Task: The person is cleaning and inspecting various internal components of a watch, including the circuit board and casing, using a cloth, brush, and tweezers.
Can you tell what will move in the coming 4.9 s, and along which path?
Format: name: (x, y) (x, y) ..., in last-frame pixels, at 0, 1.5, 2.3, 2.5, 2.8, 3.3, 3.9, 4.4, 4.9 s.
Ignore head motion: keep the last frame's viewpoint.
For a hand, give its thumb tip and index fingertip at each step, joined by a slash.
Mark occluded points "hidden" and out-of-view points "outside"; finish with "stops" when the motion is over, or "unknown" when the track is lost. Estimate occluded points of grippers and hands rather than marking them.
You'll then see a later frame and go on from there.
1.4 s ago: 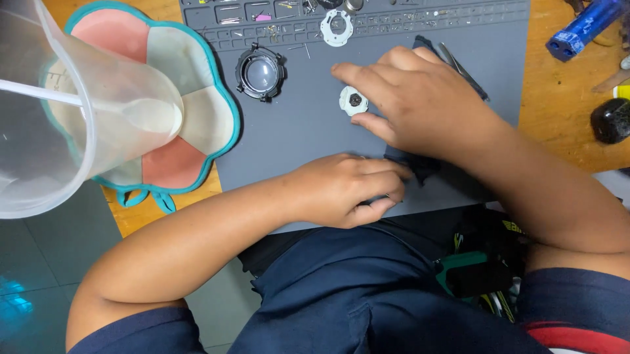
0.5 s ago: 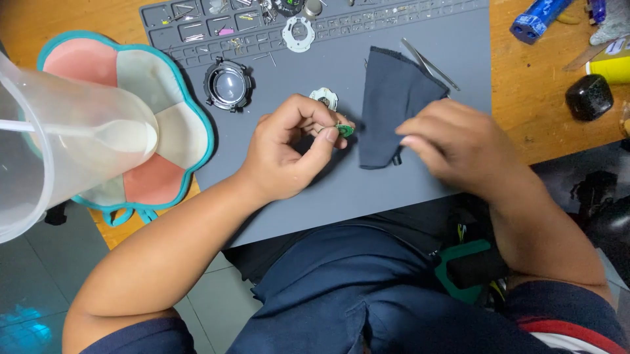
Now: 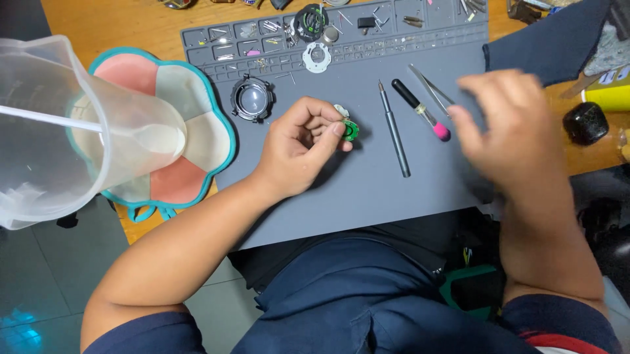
green round circuit board: (349, 130) (315, 69) (317, 74) (318, 76) (318, 74) (316, 74) (317, 74) (314, 72) (314, 78)
pink-bristled brush with black handle: (420, 109) (356, 82) (367, 76) (356, 77) (352, 81) (371, 65) (369, 75) (360, 77) (368, 78)
left hand: (339, 129)/(336, 124) (304, 83)/(303, 53) (306, 87)/(308, 57) (306, 87)/(309, 57) (306, 87)/(307, 56) (304, 87)/(305, 58) (308, 90)/(307, 59) (303, 86)/(305, 58) (302, 87)/(310, 61)
right hand: (458, 107)/(466, 81) (349, 87)/(349, 77) (357, 82)/(359, 71) (348, 79)/(345, 73) (344, 83)/(346, 71) (358, 70)/(358, 59) (354, 79)/(358, 67) (349, 82)/(348, 70) (358, 83)/(360, 71)

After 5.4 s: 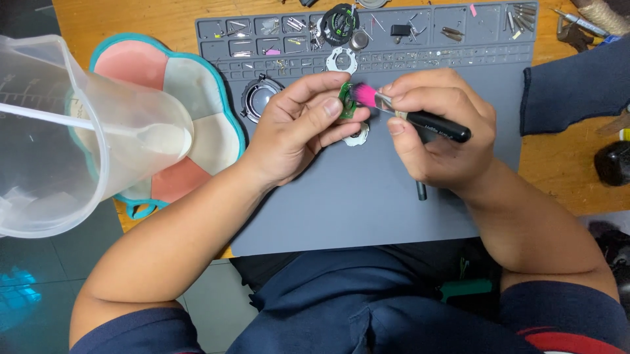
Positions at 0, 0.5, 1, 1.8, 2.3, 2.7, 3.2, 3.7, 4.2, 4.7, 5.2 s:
green round circuit board: (346, 101) (348, 95) (342, 85) (342, 85) (343, 88) (344, 92) (344, 89) (342, 89) (347, 93) (350, 96) (351, 100)
pink-bristled brush with black handle: (408, 114) (428, 79) (399, 104) (424, 86) (420, 88) (408, 100) (419, 93) (424, 98) (409, 106) (433, 89) (423, 97)
left hand: (335, 109)/(347, 79) (338, 112)/(346, 65) (335, 104)/(343, 65) (335, 104)/(340, 61) (334, 102)/(345, 64) (337, 106)/(344, 67) (334, 105)/(344, 61) (332, 104)/(342, 61) (338, 110)/(347, 67) (342, 113)/(350, 70) (343, 115)/(350, 74)
right hand: (395, 113)/(399, 102) (411, 85)/(419, 66) (391, 106)/(394, 89) (409, 90)/(413, 78) (406, 93)/(413, 72) (395, 100)/(398, 86) (403, 106)/(405, 87) (405, 97)/(409, 91) (398, 106)/(403, 87) (419, 89)/(416, 80) (411, 105)/(413, 85)

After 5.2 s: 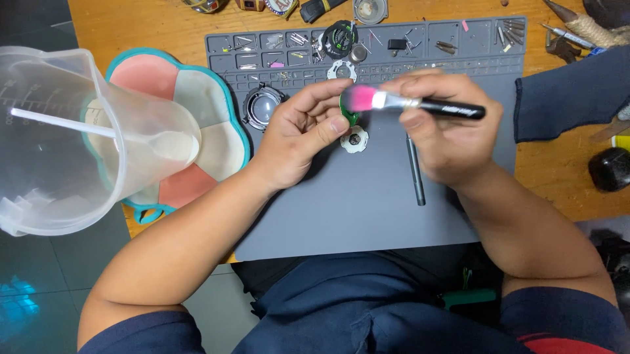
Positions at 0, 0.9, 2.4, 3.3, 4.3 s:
pink-bristled brush with black handle: (415, 104) (426, 104) (416, 111) (422, 111) (428, 124)
left hand: (342, 121)/(348, 83) (337, 117)/(347, 85) (337, 114)/(349, 84) (344, 123)/(347, 84) (347, 127)/(332, 75)
right hand: (404, 111)/(406, 93) (406, 104)/(412, 94) (404, 121)/(399, 101) (407, 112)/(400, 107) (410, 126)/(406, 113)

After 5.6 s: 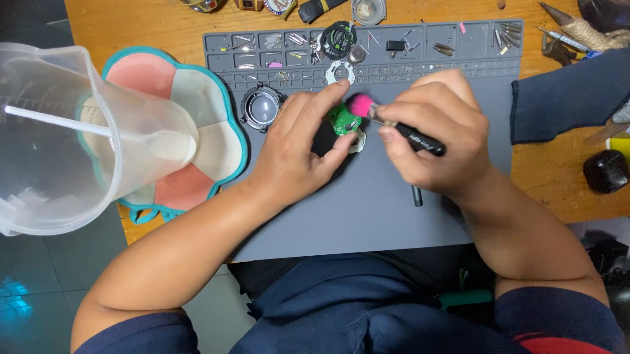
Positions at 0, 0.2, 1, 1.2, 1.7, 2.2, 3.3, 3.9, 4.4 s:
green round circuit board: (345, 119) (346, 119) (340, 101) (338, 99) (341, 104) (345, 110) (343, 107) (343, 106) (348, 114)
pink-bristled brush with black handle: (396, 126) (386, 151) (391, 129) (390, 134) (418, 122) (395, 123) (418, 123) (410, 126) (403, 112)
left hand: (352, 130)/(343, 86) (351, 133)/(345, 88) (330, 114)/(324, 61) (328, 112)/(330, 67) (331, 119)/(334, 72) (333, 125)/(346, 81) (332, 122)/(348, 87) stops
right hand: (381, 124)/(377, 116) (378, 143)/(372, 138) (383, 135)/(380, 112) (381, 132)/(378, 117) (408, 123)/(399, 110) (391, 132)/(385, 108) (410, 125)/(398, 111) (403, 131)/(392, 113) (401, 119)/(391, 104)

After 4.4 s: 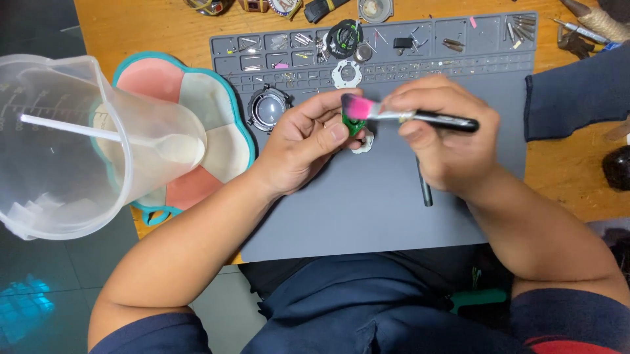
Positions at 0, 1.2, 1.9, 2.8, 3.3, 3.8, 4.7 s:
green round circuit board: (353, 118) (350, 117) (345, 112) (361, 142) (363, 147) (363, 146) (414, 106)
pink-bristled brush with black handle: (409, 116) (419, 137) (443, 108) (427, 106) (427, 106) (427, 106) hidden
left hand: (342, 129)/(357, 94) (336, 126)/(362, 102) (331, 120)/(340, 79) (347, 152)/(357, 100) (347, 156)/(361, 107) (349, 156)/(360, 107) (369, 158)/(357, 119)
right hand: (406, 123)/(397, 108) (413, 149)/(400, 128) (423, 102)/(433, 87) (357, 154)/(365, 131) (355, 161)/(369, 135) (355, 164)/(367, 137) (418, 128)/(409, 88)

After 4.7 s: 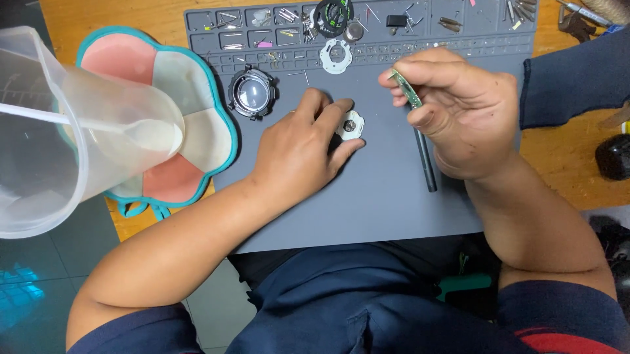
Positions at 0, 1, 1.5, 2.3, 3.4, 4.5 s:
green round circuit board: (407, 89) (373, 108) (361, 119) (383, 91) (382, 107) (382, 107)
white watch movement with dark center: (349, 125) (346, 108) (348, 117) (351, 111) (345, 136) (340, 141)
left hand: (358, 145)/(346, 104) (347, 132)/(348, 81) (348, 139)/(349, 90) (345, 131)/(349, 87) (341, 153)/(350, 121) (342, 148)/(353, 128)
right hand: (410, 114)/(402, 69) (375, 127)/(372, 85) (367, 136)/(364, 99) (382, 108)/(382, 69) (382, 124)/(385, 82) (334, 8)/outside

